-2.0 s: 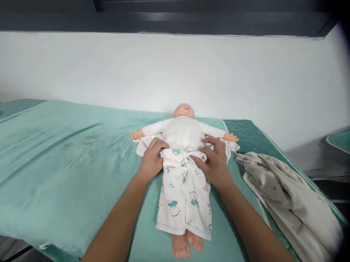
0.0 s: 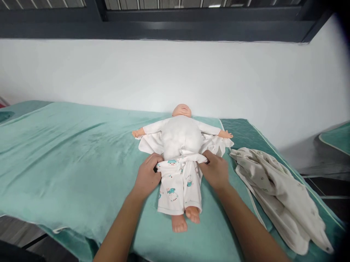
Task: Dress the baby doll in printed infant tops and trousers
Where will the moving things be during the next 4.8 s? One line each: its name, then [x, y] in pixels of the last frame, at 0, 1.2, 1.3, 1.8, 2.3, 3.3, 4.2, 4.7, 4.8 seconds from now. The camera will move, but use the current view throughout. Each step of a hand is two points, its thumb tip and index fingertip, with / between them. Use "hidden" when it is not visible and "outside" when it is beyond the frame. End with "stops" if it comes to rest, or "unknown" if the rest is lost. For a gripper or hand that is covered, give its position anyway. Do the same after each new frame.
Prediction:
white trousers with teal print: [180, 182] [182, 182] [182, 183] [179, 186] [177, 188] [175, 210] hidden outside outside
left hand: [159, 170]/[163, 167] [158, 185]/[165, 180] [159, 183]/[165, 180] [159, 179]/[163, 177] [158, 213]/[162, 205] [139, 258]/[153, 226] unknown
right hand: [202, 158]/[203, 161] [197, 169]/[199, 171] [197, 172]/[200, 175] [185, 241]/[191, 192] [184, 226]/[191, 200] outside/[212, 252] unknown

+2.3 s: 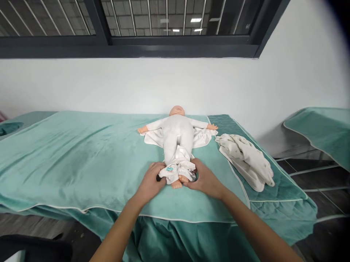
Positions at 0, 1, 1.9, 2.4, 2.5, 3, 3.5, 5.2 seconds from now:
baby doll: [178, 133] [178, 133] [178, 133] [178, 133] [178, 133] [178, 133] [178, 133] [120, 126]
white trousers with teal print: [178, 167] [178, 172] [187, 167] [188, 174] [189, 173] [170, 165] [152, 152] [152, 170]
left hand: [166, 179]/[168, 173] [161, 181]/[166, 169] [168, 167]/[164, 152] [162, 126]/[136, 133] [164, 119]/[142, 126] [178, 99]/[168, 81] [152, 133]/[147, 130] [112, 126]/[116, 132]
right hand: [184, 181]/[188, 167] [198, 183]/[199, 177] [215, 114]/[248, 116] [232, 130]/[247, 129] [228, 127]/[248, 132] [166, 95]/[182, 93] [174, 151]/[177, 153] unknown

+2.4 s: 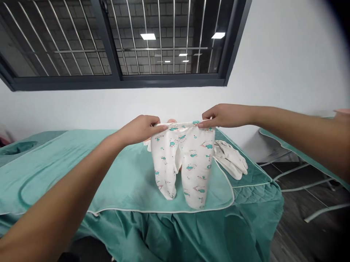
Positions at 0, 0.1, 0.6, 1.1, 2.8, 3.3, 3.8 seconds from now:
baby doll: [172, 122] [172, 122] [172, 122] [172, 122] [129, 137] stops
white trousers with teal print: [183, 156] [183, 155] [172, 150] [158, 152] [157, 171] [157, 171] [170, 143]
white infant top: [148, 145] [148, 145] [148, 145] [148, 145] [148, 145] [148, 145] [173, 129]
left hand: [168, 128]/[155, 132] [168, 124]/[158, 129] [175, 115]/[170, 108] [160, 135]/[156, 135] [125, 137]/[127, 143] [135, 146]/[134, 147] [167, 147]/[168, 135]
right hand: [199, 128]/[209, 128] [197, 126]/[208, 129] [169, 114]/[176, 113] [174, 148]/[176, 150] unknown

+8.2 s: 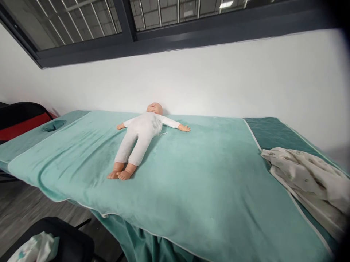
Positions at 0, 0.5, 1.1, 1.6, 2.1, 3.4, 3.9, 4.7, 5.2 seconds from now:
white trousers with teal print: [36, 249] hidden hidden hidden [51, 240] stops
cream printed infant top: [309, 204] [309, 204] [299, 181] [280, 172] [214, 188] [203, 176] [206, 177] [205, 175] [211, 161]
cream printed infant trousers: [312, 175] [312, 175] [325, 174] [278, 148] [212, 161] [259, 166] outside [335, 184] [340, 189]

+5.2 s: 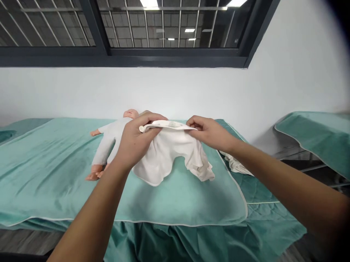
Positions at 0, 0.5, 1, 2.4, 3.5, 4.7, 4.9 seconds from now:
cream printed infant top: [171, 147] [183, 146] [185, 167] [180, 150] [181, 150] [176, 151] [175, 152]
left hand: [162, 125]/[168, 124] [140, 129]/[139, 128] [157, 140]/[152, 139] [172, 136]/[165, 130] [173, 137]/[167, 133] [141, 150]/[136, 147] [143, 150]/[138, 148]
right hand: [189, 132]/[186, 132] [228, 131]/[215, 127] [208, 141]/[202, 135] [185, 138]/[192, 132] [187, 137]/[191, 134] [181, 142]/[179, 138] [181, 142]/[179, 138]

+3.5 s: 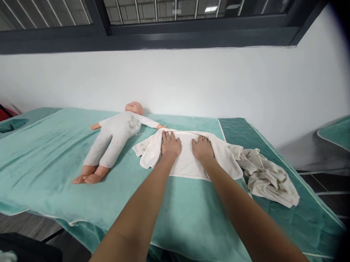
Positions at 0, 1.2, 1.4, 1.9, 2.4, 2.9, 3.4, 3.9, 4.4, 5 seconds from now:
cream printed infant top: [186, 154] [179, 156] [179, 156] [177, 155] [178, 157] [178, 160] [188, 156] [191, 156] [194, 155] [195, 156]
left hand: [178, 138]/[171, 132] [137, 152]/[133, 147] [141, 152]/[136, 148] [134, 147]/[136, 140] [142, 148]/[145, 146] [142, 148]/[145, 146] [145, 149]/[142, 152] [179, 154]/[179, 155] [178, 173]/[179, 171] [178, 173]/[181, 169]
right hand: [195, 139]/[201, 136] [186, 145]/[185, 139] [187, 145]/[185, 139] [187, 145]/[185, 140] [181, 145]/[174, 140] [164, 140]/[164, 134] [166, 140]/[164, 135] [169, 136]/[169, 134] [175, 141]/[166, 136] [182, 136]/[179, 138]

